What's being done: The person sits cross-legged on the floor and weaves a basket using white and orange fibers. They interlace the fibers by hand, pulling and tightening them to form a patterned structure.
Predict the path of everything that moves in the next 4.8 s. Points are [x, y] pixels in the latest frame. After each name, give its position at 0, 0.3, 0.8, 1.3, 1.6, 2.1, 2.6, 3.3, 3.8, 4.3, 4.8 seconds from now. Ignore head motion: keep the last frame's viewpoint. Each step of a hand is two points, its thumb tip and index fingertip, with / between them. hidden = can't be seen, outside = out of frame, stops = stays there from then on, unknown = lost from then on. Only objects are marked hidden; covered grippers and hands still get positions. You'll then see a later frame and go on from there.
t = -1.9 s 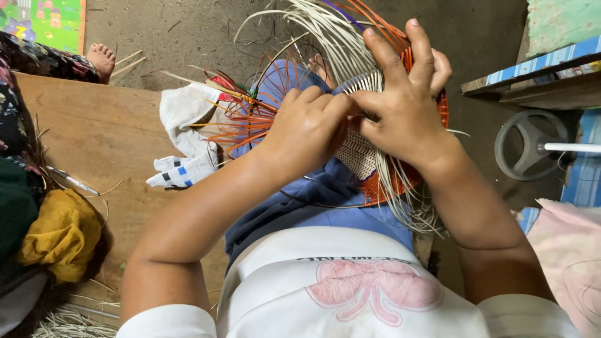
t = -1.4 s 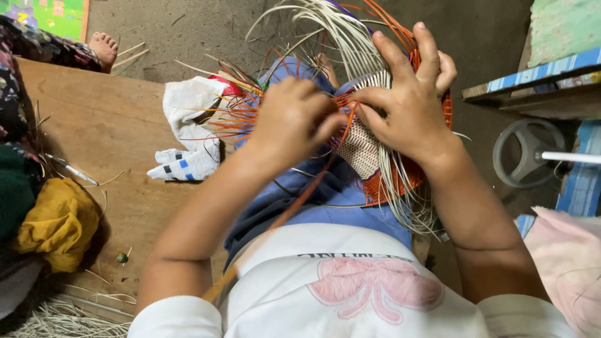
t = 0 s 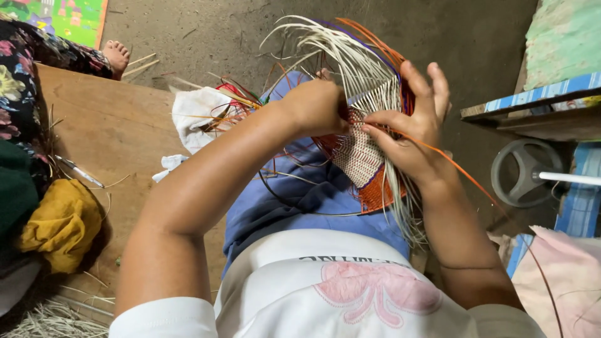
orange and white woven basket: [360, 136] [360, 136] [355, 136] [355, 137] [356, 136] [356, 136] [356, 135] [363, 137] [363, 140] [370, 144] [383, 145]
left hand: [346, 131]/[338, 120] [332, 132]/[331, 107] [336, 134]/[322, 122] [331, 130]/[323, 130] [329, 129]/[329, 130] [319, 136]/[317, 136] [327, 133]/[323, 129] [335, 131]/[325, 133] [335, 128]/[319, 136] [345, 134]/[328, 135] [347, 147]/[345, 140]
right hand: [363, 122]/[368, 119] [367, 126]/[371, 121] [367, 125]/[369, 123] [365, 118]/[373, 122] [366, 120]/[373, 125] [368, 119]/[374, 125] [370, 124]/[379, 124] [444, 130]/[444, 125] [399, 243]/[397, 238] [436, 226]/[424, 213] [516, 156]/[504, 146]

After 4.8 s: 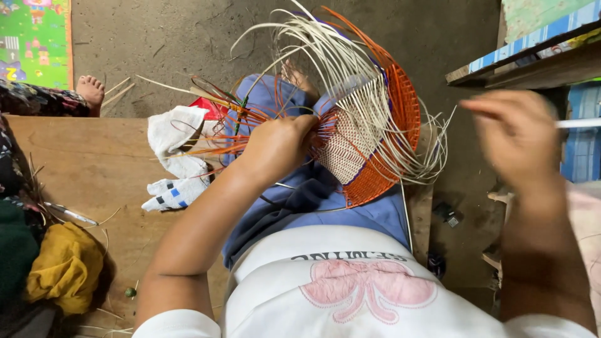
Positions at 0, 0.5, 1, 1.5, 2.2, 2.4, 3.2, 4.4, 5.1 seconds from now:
orange and white woven basket: [347, 130] [344, 128] [352, 129] [358, 131] [362, 127] [361, 123] [360, 124] [355, 129] [355, 128]
left hand: [313, 138]/[310, 132] [308, 141]/[309, 119] [322, 146]/[318, 137] [329, 146]/[320, 140] [326, 148]/[321, 135] [323, 146]/[320, 137] [325, 147]/[318, 138] [317, 139]/[310, 130] [341, 128]/[333, 124]
right hand: [480, 116]/[465, 109] [394, 134]/[377, 129] [393, 161]/[395, 112] [379, 166]/[358, 161] [364, 138]/[342, 153] [358, 128]/[342, 150] [362, 144]/[358, 154] [396, 110]/[412, 118] [412, 108]/[415, 104]

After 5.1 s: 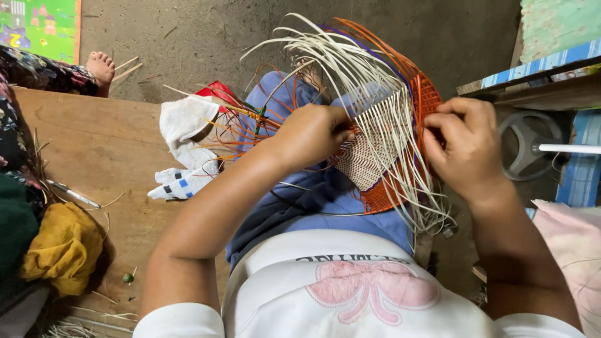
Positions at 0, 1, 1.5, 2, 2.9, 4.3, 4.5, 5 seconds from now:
orange and white woven basket: [365, 138] [361, 139] [357, 133] [357, 132] [357, 135] [354, 133] [354, 135] [348, 135]
left hand: [350, 137]/[342, 131] [348, 132]/[340, 126] [347, 125]/[348, 120] [350, 123]/[349, 121] [327, 127]/[325, 121] [321, 134]/[320, 130] [322, 129]/[321, 132] [325, 122]/[308, 131]
right hand: [425, 124]/[428, 121] [455, 120]/[466, 85] [419, 118]/[419, 94] [421, 118]/[420, 95] [420, 110]/[418, 81] [426, 90]/[429, 73] [354, 116]/[353, 112] [324, 112]/[336, 111]

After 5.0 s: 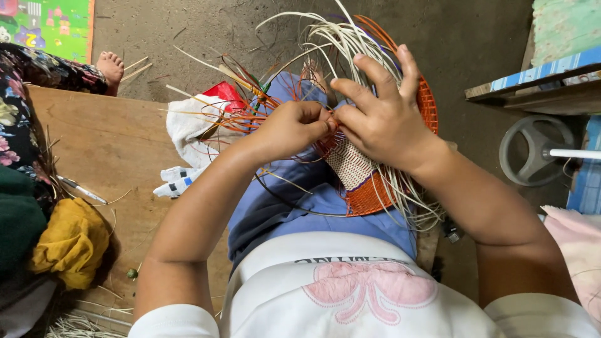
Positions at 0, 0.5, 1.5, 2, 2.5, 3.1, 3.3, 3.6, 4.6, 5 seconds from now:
left hand: [334, 123]/[317, 132] [323, 132]/[333, 137] [327, 128]/[321, 133] [336, 119]/[326, 95] [345, 111]/[340, 110] [344, 115]/[337, 116] [343, 114]/[343, 108] [343, 113]/[340, 114] [351, 115]/[341, 112] [346, 114]/[345, 107]
right hand: [334, 114]/[346, 113] [341, 114]/[352, 114] [348, 115]/[358, 110] [370, 100]/[379, 97] [370, 99]/[382, 100] [385, 99]/[390, 105] [379, 102]/[387, 106] [386, 102]/[393, 105] [475, 214]/[443, 208] [433, 103]/[426, 70]

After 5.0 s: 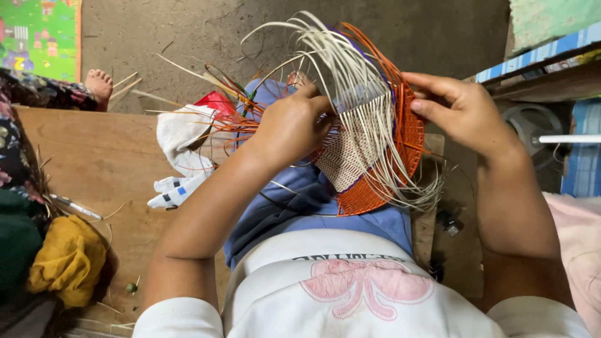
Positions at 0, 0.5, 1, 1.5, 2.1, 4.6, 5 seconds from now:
orange and white woven basket: [348, 136] [349, 140] [351, 142] [341, 130] [314, 83] [310, 58] [301, 85]
left hand: [332, 122]/[330, 115] [334, 124]/[324, 119] [331, 130]/[325, 125] [316, 119]/[311, 113] [281, 75]/[280, 71] [249, 4]/[229, 2] [285, 70]/[283, 70]
right hand: [414, 106]/[404, 75] [413, 116]/[416, 86] [415, 131]/[419, 97] [391, 190]/[417, 111] [480, 176]/[474, 159] [371, 49]/[368, 33] [346, 78]/[341, 70]

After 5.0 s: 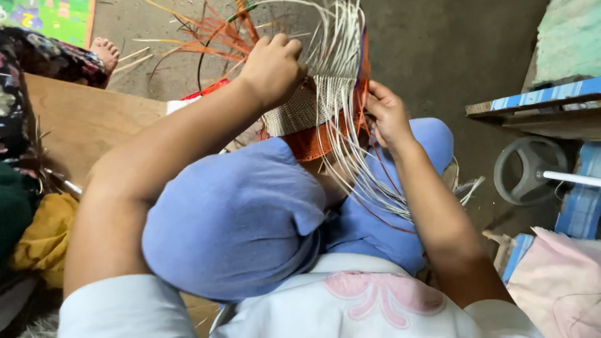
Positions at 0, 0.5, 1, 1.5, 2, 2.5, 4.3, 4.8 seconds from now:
orange and white woven basket: [315, 94] [302, 101] [310, 98] [315, 101] stops
left hand: [300, 77]/[299, 76] [273, 82]/[279, 77] [272, 74]/[279, 64] [271, 71]/[270, 63] [276, 58]/[268, 52] [263, 73]/[264, 63] [283, 53]/[291, 51] unknown
right hand: [361, 94]/[357, 84] [343, 104]/[339, 97] [359, 101]/[354, 95] [363, 100]/[358, 94] [361, 102]/[357, 96] [361, 102]/[355, 93] [360, 100]/[356, 90] [364, 99]/[361, 88]

